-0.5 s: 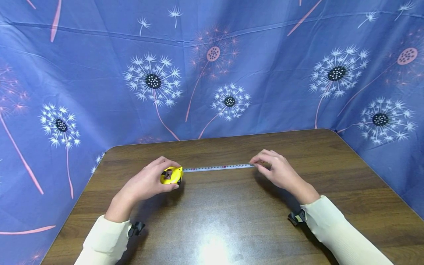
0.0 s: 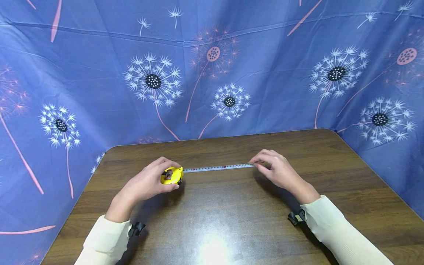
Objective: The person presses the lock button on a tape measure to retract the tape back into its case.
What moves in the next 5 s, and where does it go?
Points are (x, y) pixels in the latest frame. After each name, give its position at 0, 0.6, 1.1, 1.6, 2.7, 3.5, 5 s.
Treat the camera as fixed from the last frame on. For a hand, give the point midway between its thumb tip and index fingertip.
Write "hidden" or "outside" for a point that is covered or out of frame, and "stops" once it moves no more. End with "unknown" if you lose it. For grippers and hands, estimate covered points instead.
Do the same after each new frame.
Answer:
yellow tape measure: (173, 175) (173, 175) (175, 176) (176, 176) (181, 176) (184, 176) (193, 176)
left hand: (182, 179) (182, 179) (184, 179) (186, 180) (190, 180) (194, 180) (203, 180)
right hand: (257, 165) (256, 165) (252, 166) (249, 167) (244, 168) (239, 169) (233, 171)

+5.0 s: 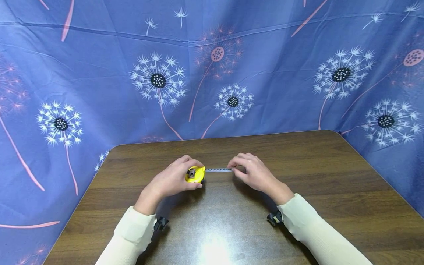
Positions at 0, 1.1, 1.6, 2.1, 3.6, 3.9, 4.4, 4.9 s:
right hand: (235, 170) (229, 170) (228, 170) (226, 169) (221, 172) (220, 173) (223, 170) (225, 171)

